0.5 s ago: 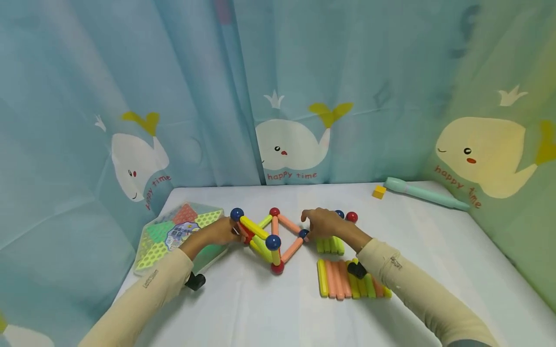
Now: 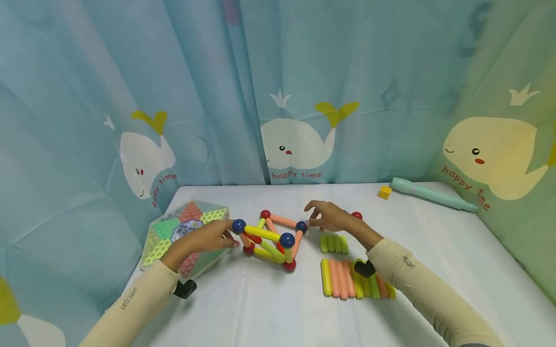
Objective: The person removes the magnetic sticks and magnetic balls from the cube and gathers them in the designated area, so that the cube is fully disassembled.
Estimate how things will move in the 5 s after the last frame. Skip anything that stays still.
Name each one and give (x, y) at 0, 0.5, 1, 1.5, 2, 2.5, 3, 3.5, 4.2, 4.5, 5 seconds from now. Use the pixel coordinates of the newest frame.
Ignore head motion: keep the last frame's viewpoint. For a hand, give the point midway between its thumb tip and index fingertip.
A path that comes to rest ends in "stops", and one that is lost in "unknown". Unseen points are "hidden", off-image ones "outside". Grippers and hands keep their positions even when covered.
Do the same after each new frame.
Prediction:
blue magnetic ball: (287, 240) (288, 237) (291, 234) (294, 234) (294, 233) (294, 234) (301, 226) (332, 222) (369, 215) stops
blue magnetic ball: (239, 227) (240, 224) (240, 231) (242, 236) stops
long pink magnetic stick: (245, 239) (245, 239) (247, 245) (249, 249) stops
left hand: (251, 241) (256, 226) (255, 233) (261, 241) stops
right hand: (317, 218) (298, 239) (297, 240) (297, 239) (296, 238) (296, 240) (302, 236) (332, 228) (378, 217) (377, 219) (377, 222)

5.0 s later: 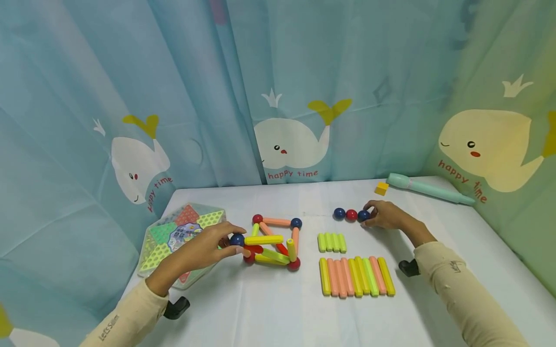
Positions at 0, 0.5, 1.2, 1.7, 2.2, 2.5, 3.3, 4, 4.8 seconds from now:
long yellow magnetic stick: (292, 251) (289, 250) (284, 250) (291, 247) (372, 254) (409, 266) (393, 278) (385, 277) (385, 277)
long yellow magnetic stick: (263, 240) (261, 238) (257, 232) (259, 233) (261, 234) (263, 234) (262, 233) (261, 232) (250, 234)
right hand: (374, 219) (361, 219) (302, 260) (309, 259) (374, 263) (414, 260) (399, 270) (379, 243) (260, 238)

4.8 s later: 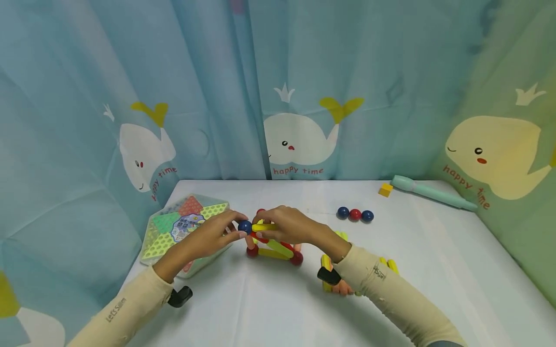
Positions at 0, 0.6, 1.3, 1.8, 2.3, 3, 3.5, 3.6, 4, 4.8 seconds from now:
long yellow magnetic stick: (267, 227) (272, 229) (363, 235) (412, 263) (411, 275) (410, 277) (413, 274) stops
right hand: (266, 233) (271, 231) (353, 235) (405, 252) (408, 263) (410, 264) (351, 248) (326, 249) (290, 252) (293, 252)

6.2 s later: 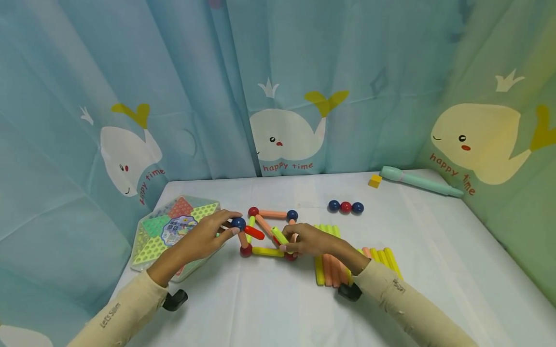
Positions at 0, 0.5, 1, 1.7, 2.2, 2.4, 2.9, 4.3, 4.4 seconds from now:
long light green magnetic stick: (281, 238) (325, 235) (402, 255) (399, 263) stops
short red magnetic stick: (255, 232) (254, 232) (255, 232) (254, 233) (253, 233) (254, 234) (253, 233) (345, 234) (344, 234)
right hand: (293, 248) (329, 230) (403, 247) (408, 244) (316, 232) (276, 237) (261, 237) (351, 238) (350, 239)

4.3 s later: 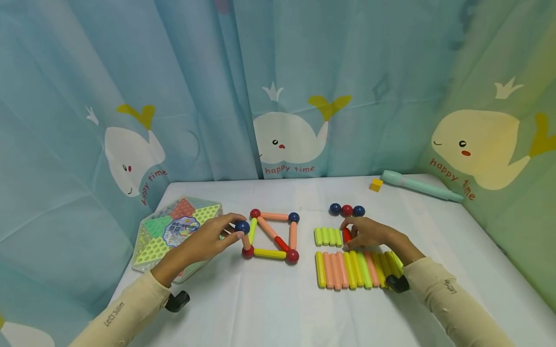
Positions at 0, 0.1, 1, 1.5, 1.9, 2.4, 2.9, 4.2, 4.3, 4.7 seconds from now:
blue magnetic ball: (242, 227) (242, 227) (242, 228) (242, 228) (243, 229) (245, 225) (324, 203) (371, 213) stops
left hand: (256, 228) (256, 228) (257, 229) (258, 250) stops
right hand: (352, 240) (351, 241) (352, 237) (301, 223) (252, 230) (253, 229) (331, 206) (380, 215) stops

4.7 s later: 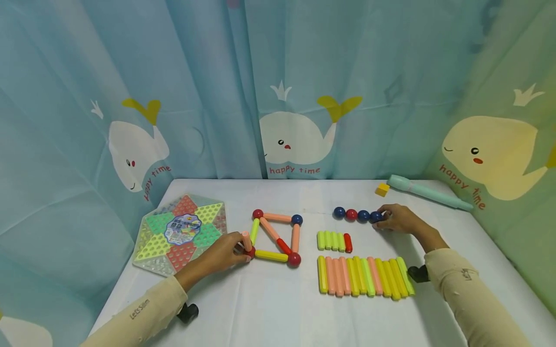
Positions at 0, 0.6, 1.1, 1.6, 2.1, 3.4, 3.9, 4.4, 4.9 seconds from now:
long pink magnetic stick: (247, 241) (247, 241) (247, 240) (249, 231) (319, 232) (414, 275) (414, 276) (415, 275) (419, 287)
left hand: (261, 255) (261, 255) (263, 255) (263, 254) (263, 255) (263, 255) (264, 259) (263, 256) (265, 226)
right hand: (386, 221) (364, 211) (258, 241) (260, 235) (325, 224) (416, 263) (415, 264) (419, 262) (374, 253)

